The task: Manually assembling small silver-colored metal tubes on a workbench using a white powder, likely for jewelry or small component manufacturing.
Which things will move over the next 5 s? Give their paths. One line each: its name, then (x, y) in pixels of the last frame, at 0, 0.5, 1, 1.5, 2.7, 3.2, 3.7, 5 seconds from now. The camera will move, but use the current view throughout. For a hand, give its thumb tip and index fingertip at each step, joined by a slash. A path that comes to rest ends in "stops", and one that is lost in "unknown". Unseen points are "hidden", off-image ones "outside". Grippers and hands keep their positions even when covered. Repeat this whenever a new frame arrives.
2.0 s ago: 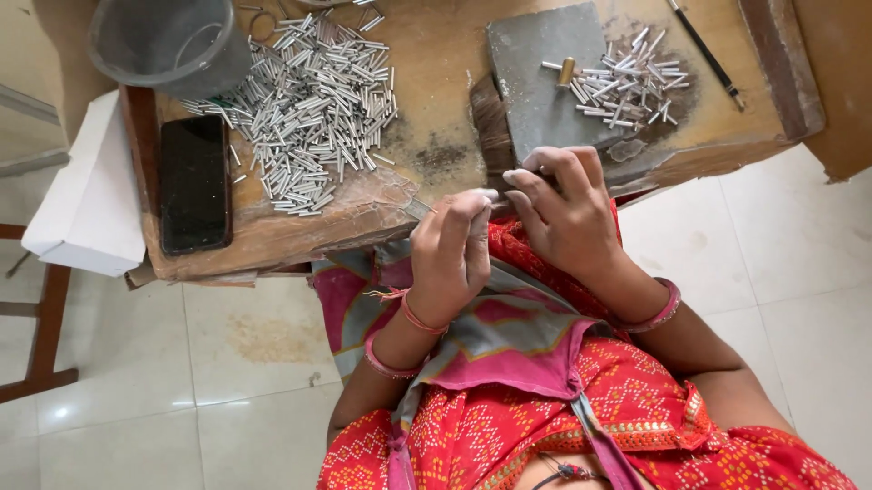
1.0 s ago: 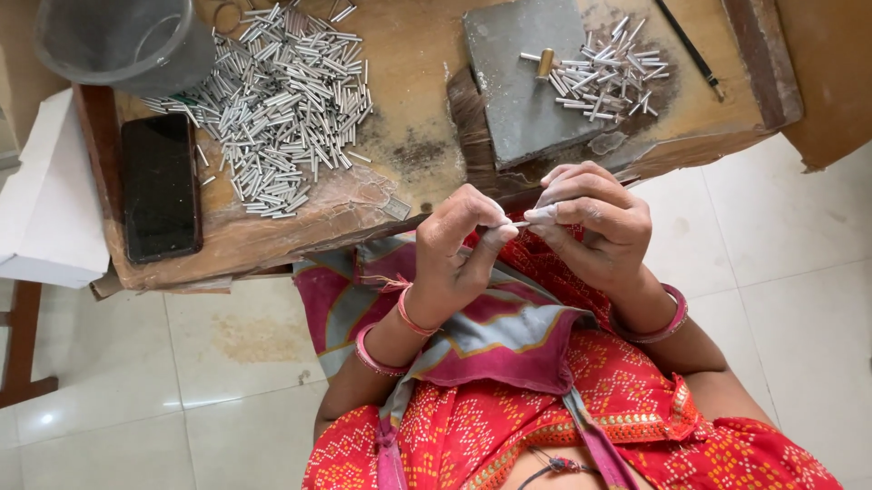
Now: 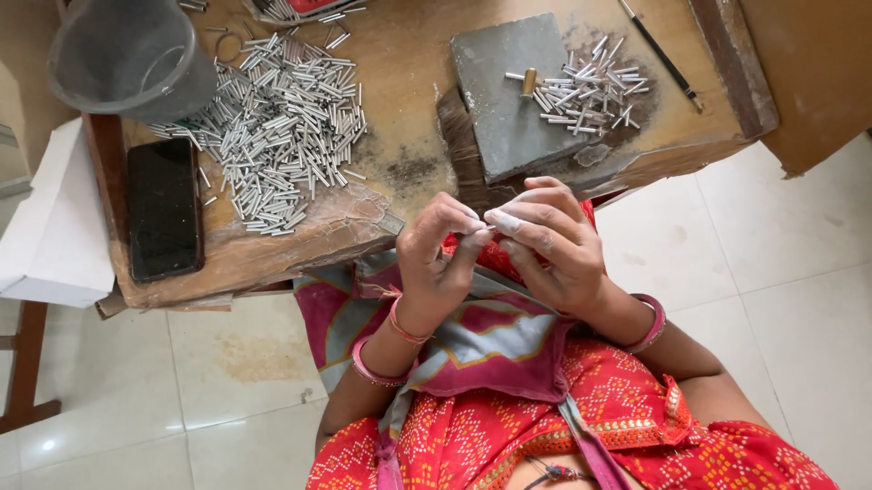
small silver tube: (490, 227) (560, 134) (629, 42) stops
small silver tube: hidden hidden hidden hidden hidden (476, 136) (510, 201) (523, 194)
left hand: (487, 229)/(474, 230) (480, 193)/(476, 168) (441, 174)/(422, 114) (447, 163)/(422, 89) (452, 158)/(453, 136) (451, 148)/(453, 140) (497, 196)/(493, 194) (509, 199)/(513, 188)
right hand: (504, 238)/(498, 220) (626, 60)/(645, 38) (478, 186)/(470, 172) (488, 140)/(491, 80) (472, 149)/(474, 137) (477, 138)/(478, 126) (521, 212)/(511, 210) (539, 195)/(531, 193)

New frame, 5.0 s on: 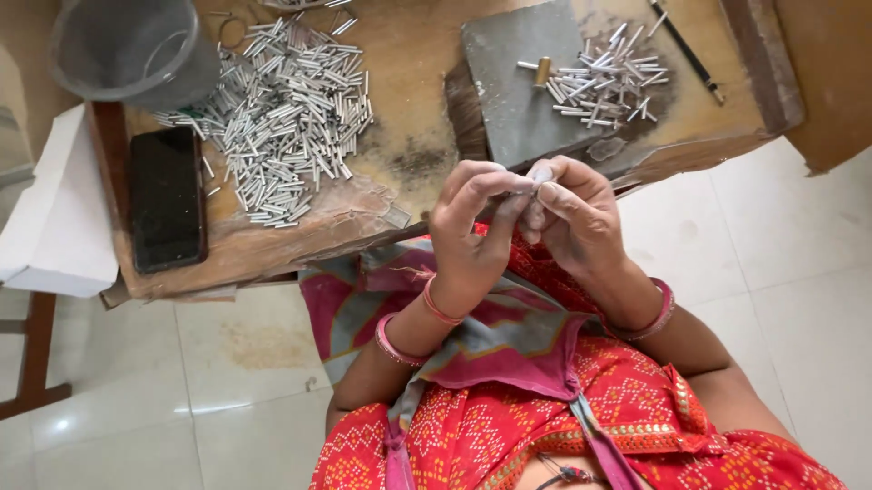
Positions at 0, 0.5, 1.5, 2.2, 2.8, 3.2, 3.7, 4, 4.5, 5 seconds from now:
small silver tube: (534, 188) (534, 196) (534, 216) (543, 216) (545, 218) (547, 225) (530, 203) (545, 143) hidden hidden
left hand: (519, 194)/(524, 183) (524, 223)/(527, 201) (529, 225)/(515, 220) (534, 223)/(522, 214) (540, 226)/(527, 217) (543, 228)/(531, 231) (525, 206)/(509, 210) (504, 201)/(488, 174) (480, 171)/(484, 131) (464, 175)/(468, 155)
right hand: (550, 188)/(542, 186) (551, 214)/(539, 199) (555, 217)/(555, 211) (565, 219)/(563, 203) (549, 224)/(563, 203) (552, 227)/(560, 216) (531, 208)/(543, 200) (558, 136)/(565, 131) (506, 167)/(505, 161) (491, 172)/(491, 165)

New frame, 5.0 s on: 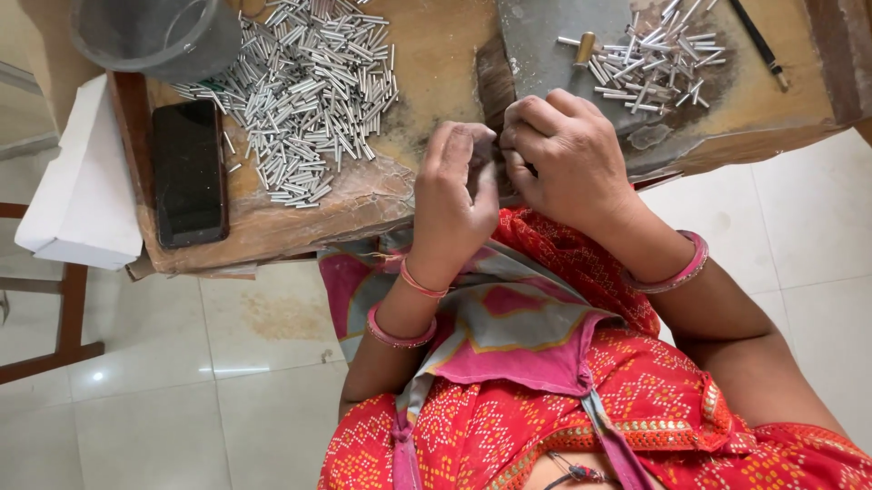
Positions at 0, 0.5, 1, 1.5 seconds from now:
small silver tube: hidden hidden (551, 208) (548, 179)
left hand: (482, 158)/(487, 136) (487, 154)/(486, 139) (536, 206)/(531, 202) (534, 190)/(532, 185)
right hand: (511, 155)/(512, 147) (540, 139)/(547, 133) (542, 231)/(548, 208) (558, 182)/(563, 173)

